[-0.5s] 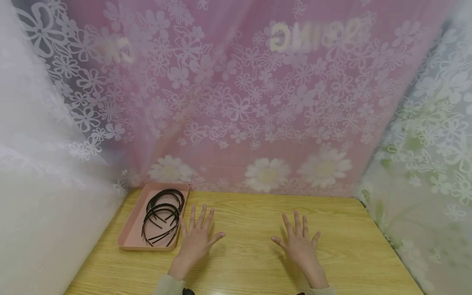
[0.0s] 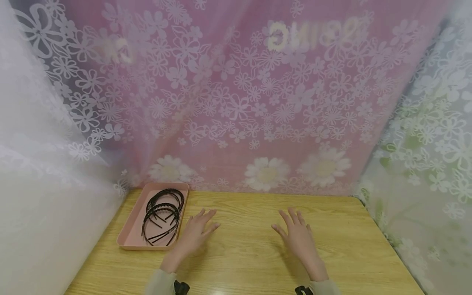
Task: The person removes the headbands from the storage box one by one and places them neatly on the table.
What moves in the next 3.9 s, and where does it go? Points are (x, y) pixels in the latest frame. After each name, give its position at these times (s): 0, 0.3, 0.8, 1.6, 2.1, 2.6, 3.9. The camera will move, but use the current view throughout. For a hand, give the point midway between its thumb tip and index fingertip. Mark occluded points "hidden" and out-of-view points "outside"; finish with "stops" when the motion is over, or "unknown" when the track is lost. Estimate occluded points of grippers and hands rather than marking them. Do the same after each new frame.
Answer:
left hand: (223, 216) (216, 215) (180, 207) (140, 210) (132, 214) (133, 217) (134, 219)
right hand: (280, 218) (273, 213) (253, 211) (218, 213) (194, 219) (184, 219) (186, 219)

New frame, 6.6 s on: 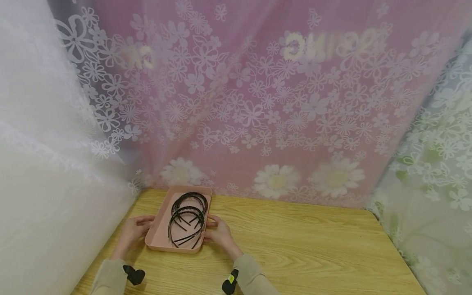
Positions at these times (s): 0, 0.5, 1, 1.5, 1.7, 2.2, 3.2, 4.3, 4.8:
pink plastic storage tray: (180, 219) (183, 219) (187, 220) (190, 220) (190, 221) (191, 221) (198, 221) (203, 222) (208, 223)
black toothed headband: (186, 226) (189, 227) (193, 227) (195, 228) (196, 228) (198, 228) (205, 228) (210, 230) (215, 230)
left hand: (159, 220) (163, 220) (167, 220) (169, 221) (169, 221) (171, 221) (177, 222) (182, 224) (188, 224)
right hand: (210, 224) (213, 224) (217, 225) (219, 225) (220, 225) (221, 226) (228, 224) (233, 227) (238, 228)

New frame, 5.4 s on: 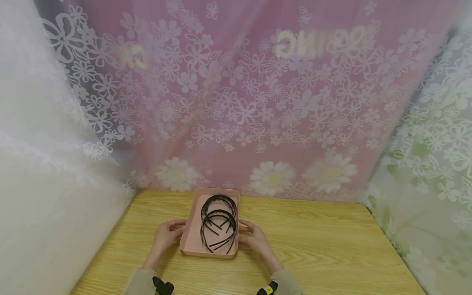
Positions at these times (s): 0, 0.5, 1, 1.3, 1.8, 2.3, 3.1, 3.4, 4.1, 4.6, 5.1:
pink plastic storage tray: (212, 223) (217, 223) (223, 224) (226, 224) (230, 225) (238, 225) (245, 226) stops
black toothed headband: (218, 230) (224, 231) (229, 232) (232, 233) (236, 233) (244, 233) (251, 234) stops
left hand: (191, 224) (198, 224) (203, 225) (206, 225) (210, 225) (217, 225) (224, 227) stops
right hand: (242, 227) (248, 229) (254, 229) (257, 230) (261, 230) (268, 231) (275, 232) (275, 230) stops

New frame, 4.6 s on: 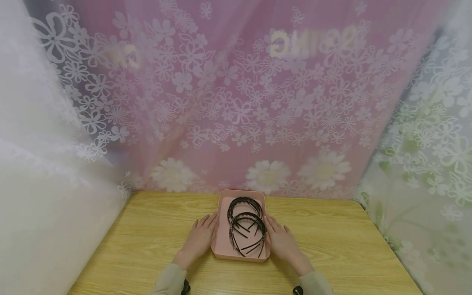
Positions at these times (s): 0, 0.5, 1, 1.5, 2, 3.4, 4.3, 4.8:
pink plastic storage tray: (241, 226) (242, 227) (243, 230) (243, 234) (244, 235) (244, 246) stops
black toothed headband: (247, 234) (248, 236) (248, 239) (249, 243) (250, 244) (251, 256) stops
left hand: (223, 221) (223, 224) (224, 227) (224, 232) unknown
right hand: (269, 224) (270, 226) (271, 230) (272, 234) (273, 236) (274, 247) stops

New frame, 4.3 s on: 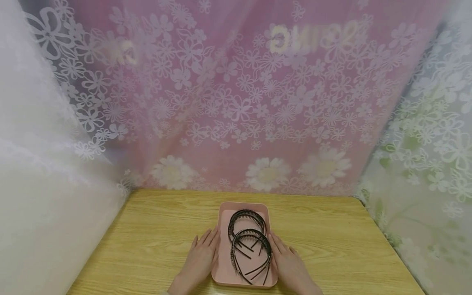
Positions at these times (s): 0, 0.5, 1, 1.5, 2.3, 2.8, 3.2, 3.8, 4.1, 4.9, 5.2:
black toothed headband: (251, 253) (251, 253) (251, 253) (251, 253) (251, 253) (251, 253) (251, 255) (250, 254) (249, 253) (262, 230) (266, 227)
right hand: (274, 245) (274, 244) (274, 243) (273, 223) (263, 222) (262, 231) (263, 233) (262, 232) (263, 233) (277, 212) (282, 207)

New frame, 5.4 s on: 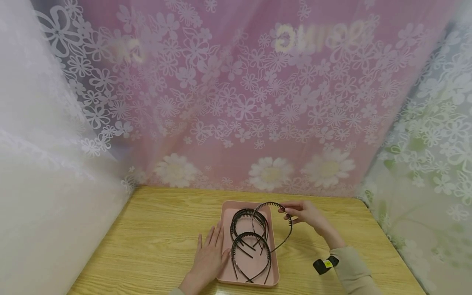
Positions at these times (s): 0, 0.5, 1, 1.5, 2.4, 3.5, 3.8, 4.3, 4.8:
black toothed headband: (272, 225) (289, 217) (296, 214) (292, 215) (290, 223) stops
right hand: (287, 205) (303, 199) (309, 196) (302, 197) (300, 209) (300, 201) (297, 200) (289, 198) (275, 205)

